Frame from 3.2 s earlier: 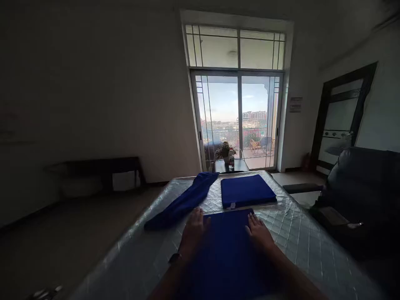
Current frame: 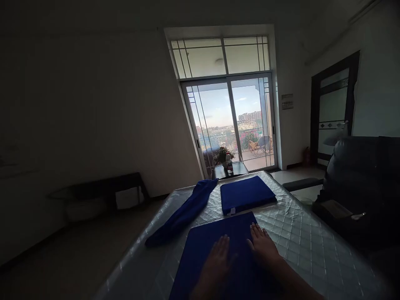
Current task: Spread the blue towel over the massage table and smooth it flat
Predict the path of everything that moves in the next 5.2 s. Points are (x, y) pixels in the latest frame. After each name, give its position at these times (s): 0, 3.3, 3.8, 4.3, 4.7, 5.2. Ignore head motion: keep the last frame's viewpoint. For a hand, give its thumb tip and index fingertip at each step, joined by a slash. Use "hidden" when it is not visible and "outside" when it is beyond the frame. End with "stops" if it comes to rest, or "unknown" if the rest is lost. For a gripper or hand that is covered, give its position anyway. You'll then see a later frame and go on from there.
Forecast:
left hand: (233, 255)/(230, 237) (260, 244)/(260, 229) (217, 256)/(216, 241) (206, 258)/(202, 244) stops
right hand: (248, 240)/(250, 227) (248, 252)/(246, 233) (248, 244)/(250, 230) (247, 246)/(249, 231) (245, 249)/(253, 233) (245, 249)/(252, 233)

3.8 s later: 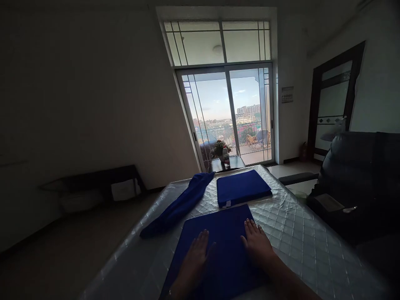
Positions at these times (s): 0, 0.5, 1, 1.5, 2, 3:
left hand: (211, 248)/(211, 233) (201, 249)/(197, 236) (202, 248)/(196, 235) (203, 248)/(197, 235) (237, 250)/(235, 233) (232, 243)/(228, 229)

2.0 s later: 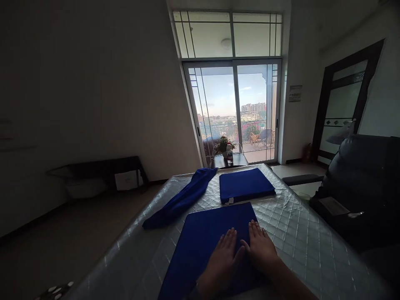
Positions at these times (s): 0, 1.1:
left hand: (240, 248)/(238, 231) (235, 241)/(231, 226)

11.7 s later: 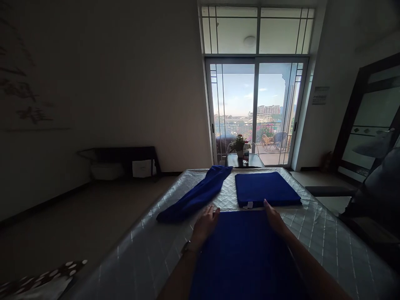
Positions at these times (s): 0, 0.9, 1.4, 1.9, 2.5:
folded blue towel: (242, 248) (239, 253) (247, 275) stops
left hand: (219, 209)/(215, 206) (222, 214)/(214, 207) (222, 214)/(215, 207) (277, 222)/(278, 213) (242, 223)/(236, 213)
right hand: (265, 202)/(263, 200) (258, 216)/(261, 208) (263, 221)/(265, 211) (266, 225)/(262, 212) (265, 221)/(266, 211)

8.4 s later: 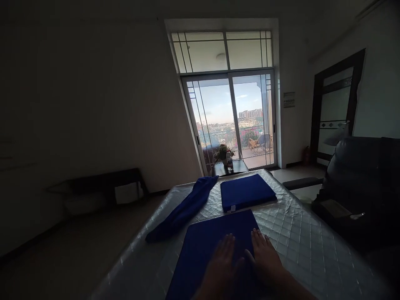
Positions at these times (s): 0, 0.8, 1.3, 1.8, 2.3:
right hand: (246, 249)/(252, 233) (247, 249)/(252, 233) (245, 253)/(250, 237) (244, 257)/(252, 238) (246, 258)/(254, 238)

